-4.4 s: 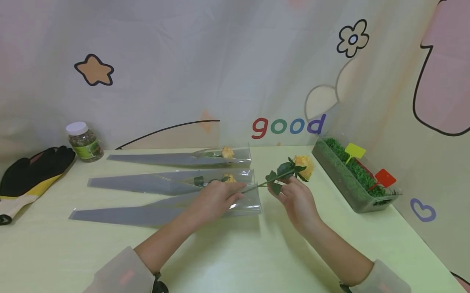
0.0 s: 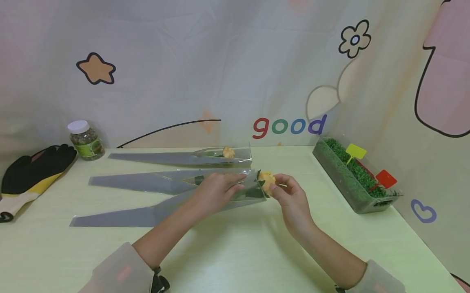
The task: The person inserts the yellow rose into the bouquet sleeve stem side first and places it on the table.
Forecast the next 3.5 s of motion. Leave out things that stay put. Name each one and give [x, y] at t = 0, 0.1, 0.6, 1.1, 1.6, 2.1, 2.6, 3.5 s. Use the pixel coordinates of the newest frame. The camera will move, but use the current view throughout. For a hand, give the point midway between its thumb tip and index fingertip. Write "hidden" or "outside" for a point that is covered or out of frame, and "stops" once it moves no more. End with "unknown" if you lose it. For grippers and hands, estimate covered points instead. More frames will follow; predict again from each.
yellow rose: [257, 185] [256, 185] [254, 186] [251, 186] [249, 189] [242, 194] [237, 197] [234, 208]
left hand: [248, 180] [248, 180] [249, 180] [250, 179] [250, 180] [251, 180] [250, 180] [248, 191]
right hand: [271, 179] [270, 180] [269, 182] [265, 185] [264, 186] [259, 185] [258, 185] [286, 175]

